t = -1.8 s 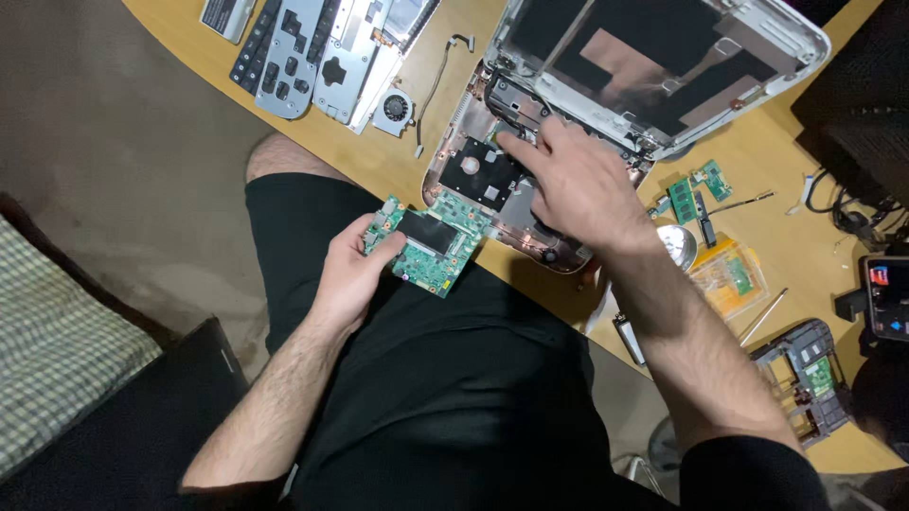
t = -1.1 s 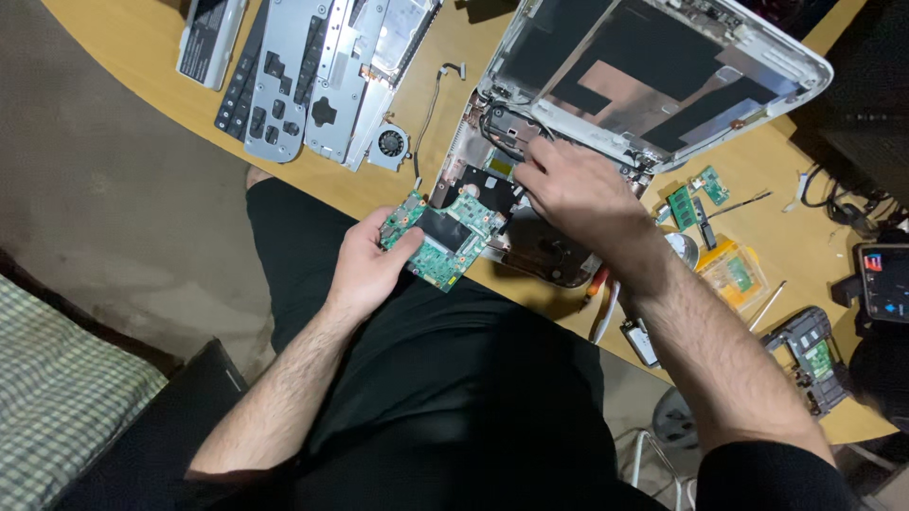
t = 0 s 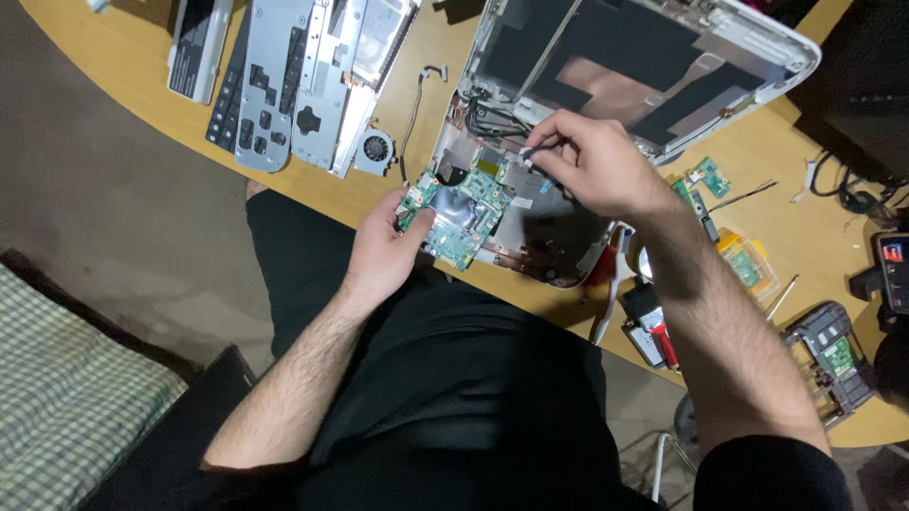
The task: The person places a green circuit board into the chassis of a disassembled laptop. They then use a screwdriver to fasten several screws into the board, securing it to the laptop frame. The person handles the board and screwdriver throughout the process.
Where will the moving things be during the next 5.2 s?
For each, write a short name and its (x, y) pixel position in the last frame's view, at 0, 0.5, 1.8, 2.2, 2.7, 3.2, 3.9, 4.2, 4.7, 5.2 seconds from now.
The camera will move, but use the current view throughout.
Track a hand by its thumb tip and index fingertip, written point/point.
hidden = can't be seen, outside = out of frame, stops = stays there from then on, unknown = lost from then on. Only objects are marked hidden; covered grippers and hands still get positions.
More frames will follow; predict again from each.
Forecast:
green laptop motherboard: (456, 214) (461, 214) (480, 201) (478, 198) (475, 194) stops
left hand: (422, 212)/(422, 202) (440, 212)/(438, 201) (445, 201)/(451, 180) (444, 197)/(457, 184) (445, 194)/(458, 188) (457, 246)/(436, 174) (455, 235)/(431, 172) (445, 219)/(424, 180) (437, 217)/(414, 178) (446, 210)/(423, 166)
right hand: (542, 156)/(533, 144) (527, 172)/(522, 160) (548, 152)/(535, 143) (551, 151)/(538, 141) (548, 152)/(536, 142) (544, 157)/(534, 146) (542, 155)/(535, 146) (548, 157)/(536, 146) (539, 165)/(523, 161) (531, 192)/(518, 177)

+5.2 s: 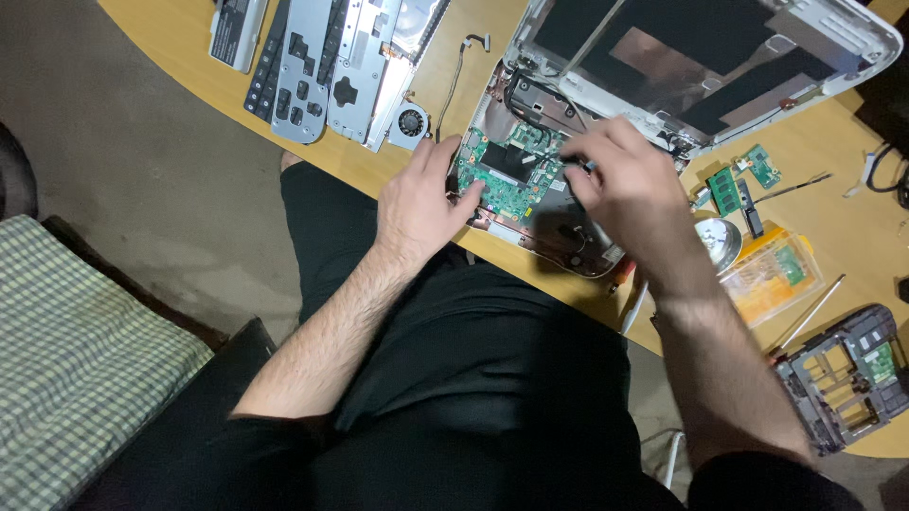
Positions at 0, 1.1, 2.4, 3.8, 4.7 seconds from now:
left hand: (480, 187)/(459, 141) (477, 147)/(470, 121) (453, 210)/(454, 174) (451, 202)/(454, 171) (455, 200)/(454, 174)
right hand: (571, 172)/(559, 155) (537, 222)/(561, 183) (542, 233)/(547, 229) (540, 224)/(562, 186) (541, 219)/(562, 185)

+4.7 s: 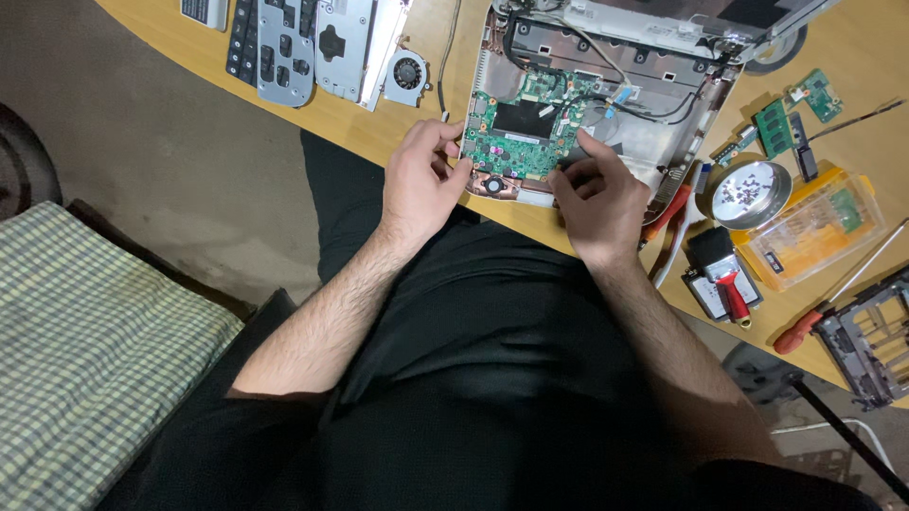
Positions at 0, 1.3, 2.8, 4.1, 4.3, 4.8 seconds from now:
left hand: (463, 160)/(460, 130) (470, 150)/(462, 132) (469, 147)/(462, 129) (447, 150)/(434, 132) (469, 180)/(463, 183) (583, 276)/(558, 273)
right hand: (558, 175)/(582, 135) (556, 175)/(581, 133) (558, 176)/(583, 134) (554, 203)/(559, 197) (544, 239)/(559, 257) (565, 311)/(568, 264)

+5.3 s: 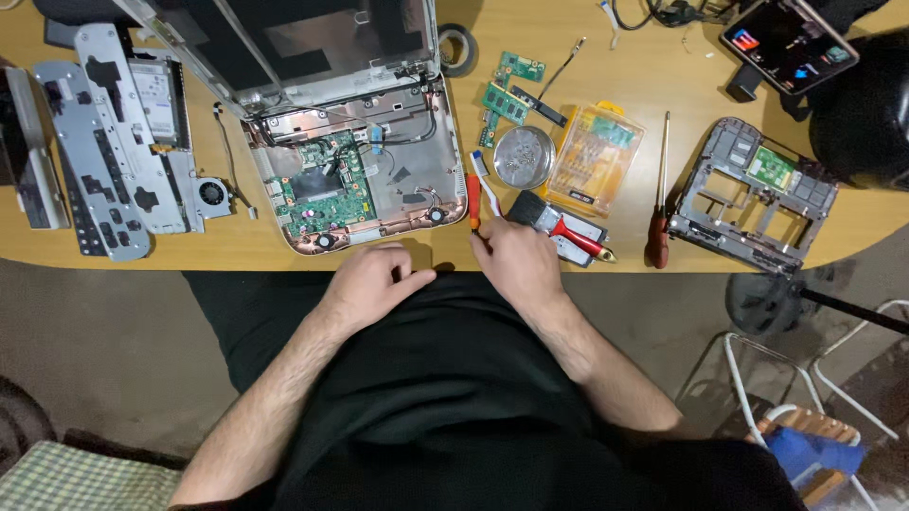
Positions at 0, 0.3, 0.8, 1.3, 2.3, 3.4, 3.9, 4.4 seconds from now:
small orange-handled screwdriver: (473, 200) (474, 201) (460, 227) (459, 249) (419, 211) (407, 205) stops
left hand: (429, 276)/(399, 282) (432, 264)/(422, 270) (471, 290)/(457, 265) (433, 282)/(433, 282) (316, 255)/(311, 255) (323, 223)/(282, 188) (319, 221)/(273, 185) (306, 195)/(295, 163)
right hand: (474, 241)/(485, 240) (467, 237)/(486, 244) (469, 257)/(471, 255) (438, 266)/(447, 253) (401, 219)/(398, 226) (387, 221)/(403, 223) stops

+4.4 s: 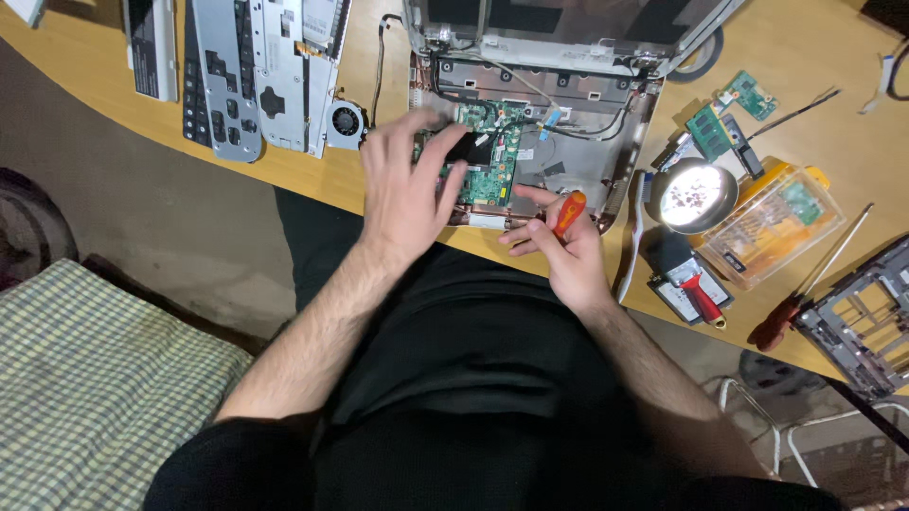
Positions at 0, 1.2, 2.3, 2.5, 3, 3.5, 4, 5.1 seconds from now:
small orange-handled screwdriver: (567, 217) (574, 215) (600, 156) (590, 154) (567, 182) stops
black laptop cable bundle: (473, 101) (460, 110) (454, 115) (455, 114) stops
left hand: (457, 162)/(466, 128) (448, 97)/(449, 91) (422, 115)/(444, 94) (422, 113)/(443, 91) (451, 146)/(447, 127) (459, 153)/(454, 122) stops
right hand: (534, 222)/(548, 230) (540, 221)/(548, 232) (550, 157)/(576, 170) (538, 161)/(545, 172) (524, 182)/(541, 185) (524, 179)/(532, 174) (527, 181)/(547, 185) (524, 181)/(538, 180)

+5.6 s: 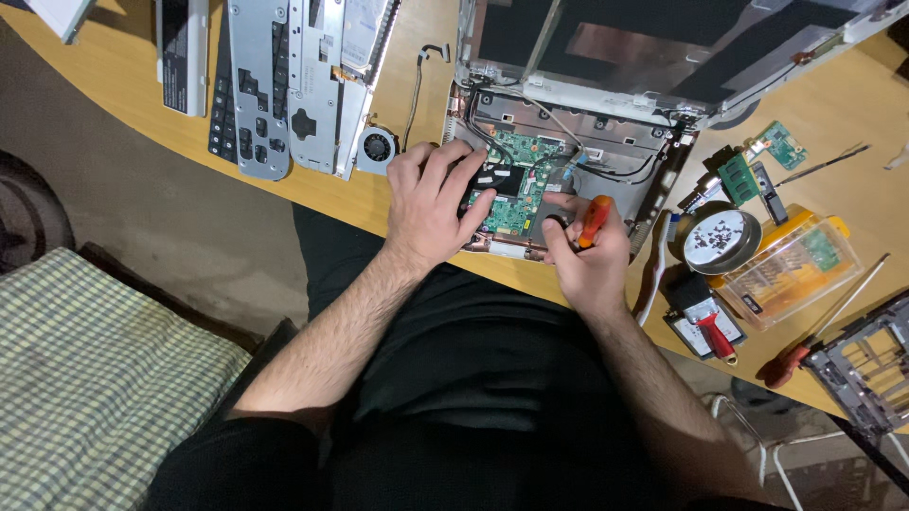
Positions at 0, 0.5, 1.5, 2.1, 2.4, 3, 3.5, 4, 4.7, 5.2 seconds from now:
small orange-handled screwdriver: (592, 223) (591, 222) (608, 243) (571, 273) (554, 270) (554, 258) (556, 258) (556, 262) (631, 327) (694, 337)
left hand: (492, 191)/(485, 153) (492, 190)/(485, 155) (392, 192)/(400, 191) (432, 231)/(421, 223) (431, 226)/(423, 213) (433, 218)/(428, 215) (434, 220)/(431, 216) (433, 223)/(430, 219) (563, 364)/(555, 328) (608, 343)/(598, 345)
right hand: (547, 217)/(563, 219) (545, 218)/(562, 220) (564, 241)/(588, 255) (551, 271)/(568, 291) (532, 267)/(537, 228) (532, 263)/(536, 227) (534, 262)/(538, 226) (533, 264)/(539, 222) (618, 331)/(595, 336) (697, 337)/(650, 327)

